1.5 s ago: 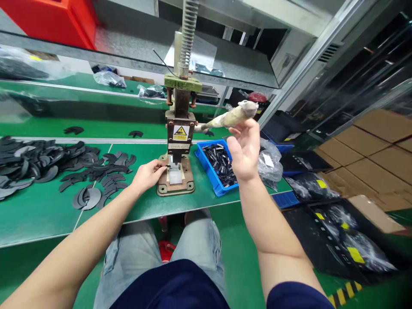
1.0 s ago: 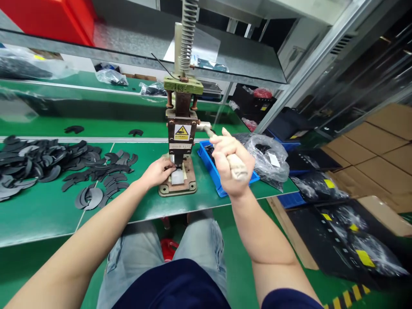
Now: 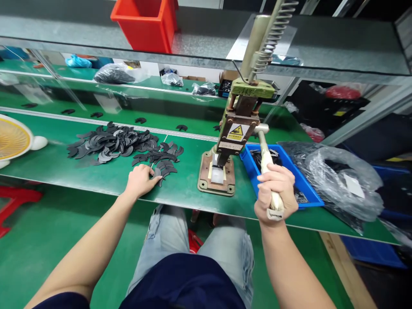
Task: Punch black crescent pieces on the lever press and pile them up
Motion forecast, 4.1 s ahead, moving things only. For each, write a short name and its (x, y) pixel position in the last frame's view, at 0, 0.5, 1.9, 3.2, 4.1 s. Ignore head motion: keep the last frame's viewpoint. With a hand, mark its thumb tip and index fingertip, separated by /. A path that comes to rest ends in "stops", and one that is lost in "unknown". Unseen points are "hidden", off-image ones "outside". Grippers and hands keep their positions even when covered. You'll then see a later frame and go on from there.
black crescent piece: (152, 174) (182, 173) (218, 169) stops
left hand: (160, 176)/(153, 176) (186, 176)/(186, 172) (219, 167)/(218, 168) (209, 166)/(202, 164) (215, 168)/(209, 167)

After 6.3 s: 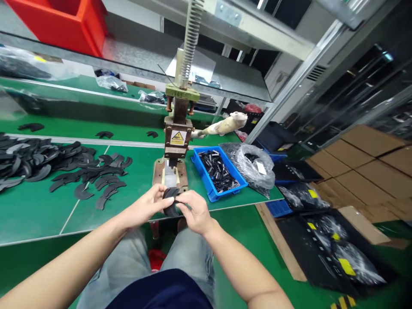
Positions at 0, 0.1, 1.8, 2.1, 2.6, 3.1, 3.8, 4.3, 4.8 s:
tape-wrapped press lever: (222, 127) (222, 127) (222, 127) (222, 127) (222, 127) (222, 127) (214, 148) (203, 160) (203, 160)
small black strip: hidden hidden hidden (199, 182) (168, 220) (171, 217) (169, 170) stops
left hand: (174, 199)/(171, 197) (174, 201)/(174, 200) (159, 211)/(151, 213) (154, 212)/(154, 214) (164, 227)/(168, 215) (162, 221)/(166, 216) (165, 171)/(169, 173) (141, 178)/(142, 174) (94, 183)/(80, 188)

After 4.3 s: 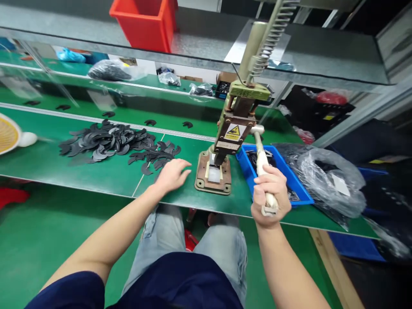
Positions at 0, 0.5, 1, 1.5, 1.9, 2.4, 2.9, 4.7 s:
black crescent piece: (145, 169) (141, 170) (139, 163) (188, 172) (207, 167) (208, 163) (213, 167) (214, 168)
left hand: (188, 170)/(189, 166) (153, 167)/(144, 168) (143, 165)/(142, 162) (193, 173)/(188, 173) (210, 164)/(201, 168) (207, 165)/(200, 165) (215, 166)/(206, 167) (218, 168)/(215, 167)

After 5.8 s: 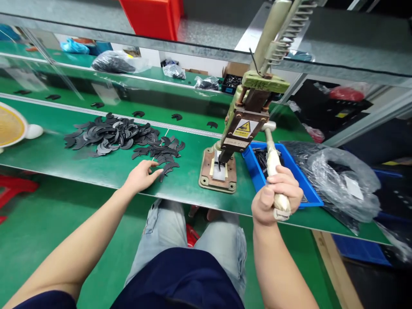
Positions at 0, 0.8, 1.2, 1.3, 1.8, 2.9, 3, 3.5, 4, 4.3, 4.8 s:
tape-wrapped press lever: (274, 164) (276, 165) (276, 166) (276, 165) (276, 165) (276, 161) (276, 161) (337, 119) (344, 122) stops
black crescent piece: (220, 164) (220, 164) (220, 164) (220, 164) (220, 164) (220, 164) (220, 164) (219, 165) (218, 194) (218, 198) (217, 193)
black crescent piece: hidden (166, 159) (183, 165) (191, 169) (207, 163) (211, 162) (211, 161) (210, 166) (208, 191) (208, 194) (212, 205)
small black strip: hidden hidden hidden hidden hidden hidden hidden (220, 168) (224, 195) (224, 199) (219, 199)
left hand: (162, 170)/(158, 165) (164, 163)/(166, 160) (182, 168)/(186, 162) (190, 171)/(192, 167) (210, 163)/(206, 163) (218, 165)/(211, 162) (218, 165)/(211, 162) (219, 166)/(209, 165) (218, 191)/(205, 189) (216, 193)/(205, 192) (216, 194)/(203, 196)
right hand: (266, 188)/(271, 190) (266, 189)/(270, 190) (266, 190)/(270, 190) (266, 189)/(270, 191) (266, 189)/(271, 190) (268, 190)/(271, 191) (268, 191)/(272, 192) (318, 151)/(332, 127) (211, 190)/(214, 192) (213, 196)/(214, 194) (216, 202)/(214, 199)

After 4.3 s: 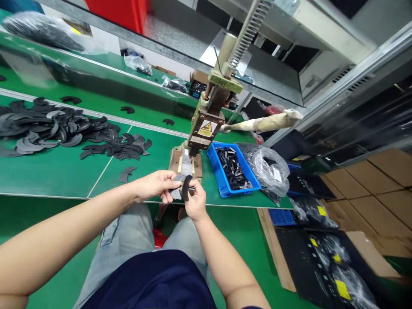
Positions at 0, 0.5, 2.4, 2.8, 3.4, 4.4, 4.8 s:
black crescent piece: (177, 186) (181, 196) hidden hidden hidden hidden hidden
small black strip: hidden hidden hidden (232, 170) (205, 194) (183, 197) (191, 184)
left hand: (185, 183)/(175, 185) (185, 185)/(172, 188) (179, 202)/(174, 202) (178, 201)/(173, 201) (178, 198)/(177, 191) (177, 198)/(177, 198) (184, 192)/(182, 186)

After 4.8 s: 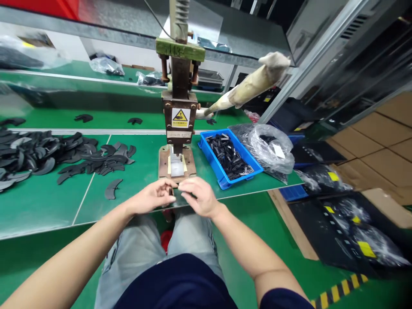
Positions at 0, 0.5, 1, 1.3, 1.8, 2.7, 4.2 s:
tape-wrapped press lever: (245, 90) (246, 86) (220, 145) (216, 146) stops
black crescent piece: (112, 189) (112, 189) (112, 189) (112, 189) (114, 183) (158, 162) (175, 160)
small black strip: (176, 187) (175, 159) (178, 158) (177, 158) (177, 158) (177, 158) hidden
left hand: (174, 196)/(174, 189) (173, 160)/(174, 160) (173, 160)/(173, 153) (154, 167)/(154, 159) (118, 184)/(117, 181) (160, 158)/(153, 164) (180, 158)/(176, 158)
right hand: (185, 194)/(180, 189) (246, 84)/(242, 63) (213, 167)/(217, 177) (210, 173)/(213, 178) stops

